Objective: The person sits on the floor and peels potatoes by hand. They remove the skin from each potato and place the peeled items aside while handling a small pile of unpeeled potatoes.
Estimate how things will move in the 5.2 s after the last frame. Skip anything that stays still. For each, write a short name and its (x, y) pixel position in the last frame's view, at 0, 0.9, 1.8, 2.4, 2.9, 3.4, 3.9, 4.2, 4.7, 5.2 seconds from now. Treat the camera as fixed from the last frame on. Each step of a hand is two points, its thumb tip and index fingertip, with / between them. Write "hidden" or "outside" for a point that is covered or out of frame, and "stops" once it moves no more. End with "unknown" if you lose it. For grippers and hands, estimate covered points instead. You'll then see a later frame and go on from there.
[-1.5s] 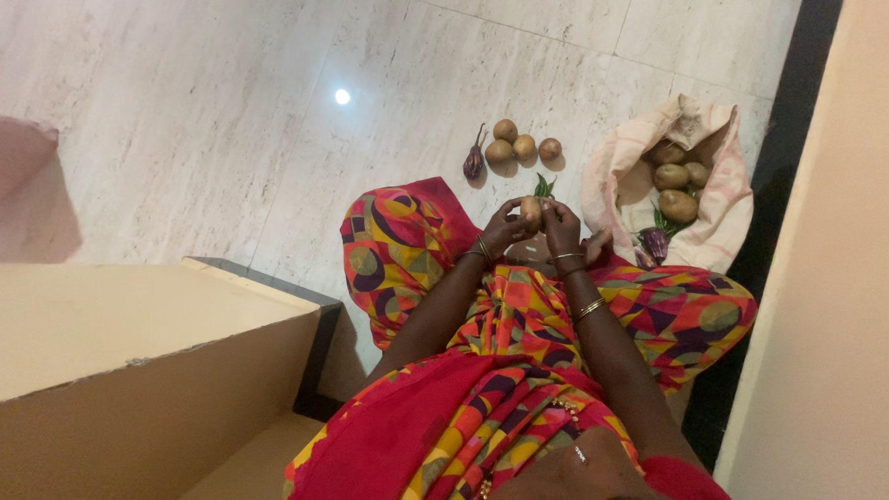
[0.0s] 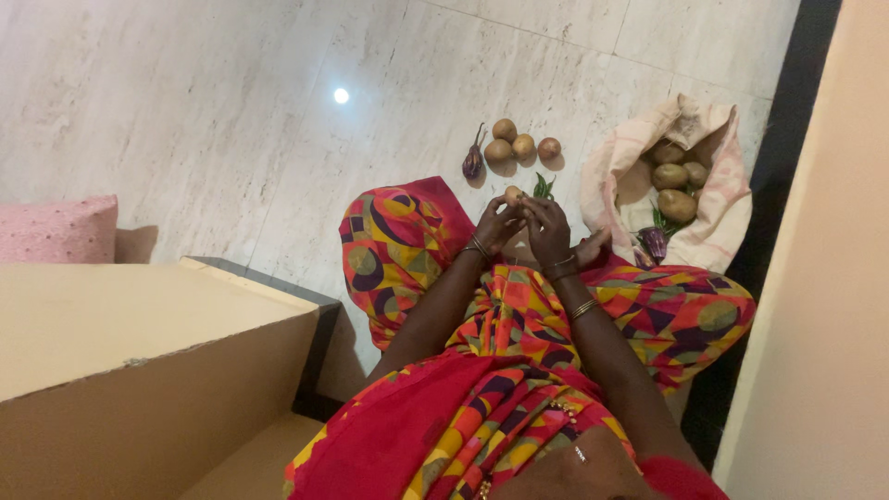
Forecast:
small brown potato: (514, 197) (521, 204) (549, 220) (541, 214) (531, 196) (533, 209) (526, 207) (535, 206) (522, 202) (529, 205)
left hand: (518, 203)/(511, 194) (520, 205)/(518, 196) (535, 229)/(541, 207) (531, 220)/(541, 200) (518, 205)/(525, 190) (524, 213)/(534, 197) (520, 208)/(528, 194) (523, 214)/(535, 197) (515, 195)/(527, 202) (524, 209)/(530, 199)
right hand: (527, 213)/(525, 200) (541, 205)/(538, 196) (566, 195)/(558, 189) (553, 198)/(550, 189) (530, 211)/(530, 199) (549, 202)/(547, 193) (537, 209)/(533, 195) (552, 201)/(551, 190) (529, 214)/(526, 202) (546, 207)/(543, 194)

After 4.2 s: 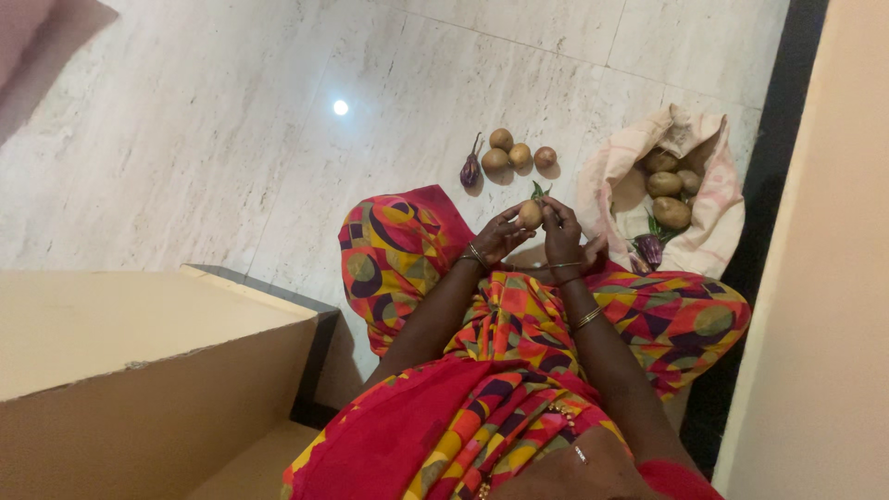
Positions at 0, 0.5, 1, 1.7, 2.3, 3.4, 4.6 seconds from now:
left hand: (519, 221)/(530, 205) (511, 203)/(523, 210) (520, 217)/(525, 207) (518, 214)/(529, 213) (521, 217)/(531, 214) (518, 214)/(528, 211) (524, 220)/(531, 211)
right hand: (547, 208)/(546, 198) (525, 222)/(522, 209) (541, 214)/(539, 202) (530, 217)/(523, 208) (542, 211)/(536, 202) stops

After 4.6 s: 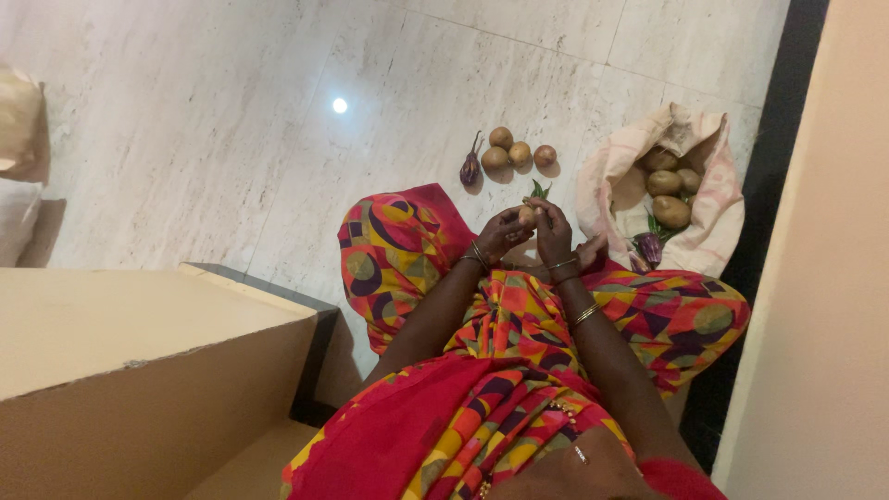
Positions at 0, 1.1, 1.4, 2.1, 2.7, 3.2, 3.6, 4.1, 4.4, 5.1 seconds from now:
small brown potato: (528, 215) (516, 207) (516, 208) (523, 211) (518, 209) (514, 205) (515, 205) (517, 207) stops
left hand: (525, 218)/(532, 209) (502, 198)/(523, 202) (502, 196)/(527, 207) (521, 213)/(525, 207) (514, 209)/(517, 204) (502, 199)/(522, 199) (501, 201)/(520, 199) (506, 206)/(523, 204) stops

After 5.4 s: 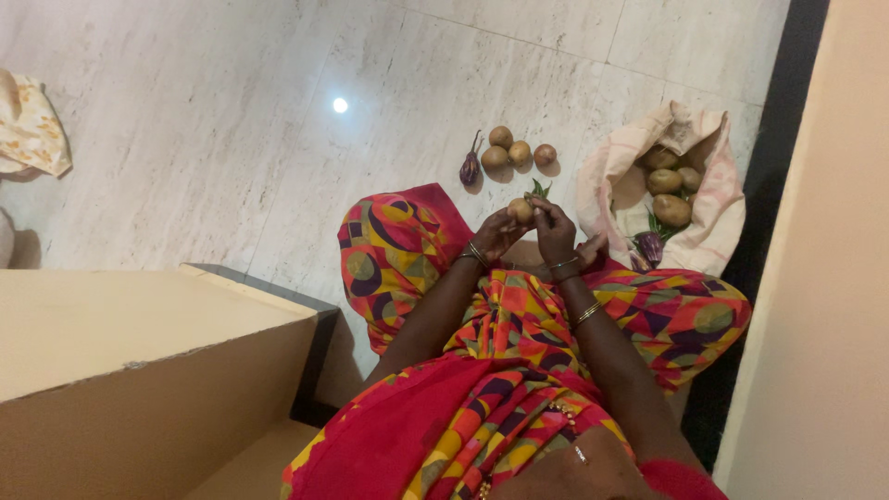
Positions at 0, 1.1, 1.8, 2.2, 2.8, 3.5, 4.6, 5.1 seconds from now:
left hand: (511, 209)/(527, 205) (506, 201)/(518, 199) (507, 203)/(520, 201) (514, 210)/(526, 200) (528, 227)/(531, 205) (500, 195)/(516, 196) (524, 214)/(529, 211) (521, 212)/(527, 207)

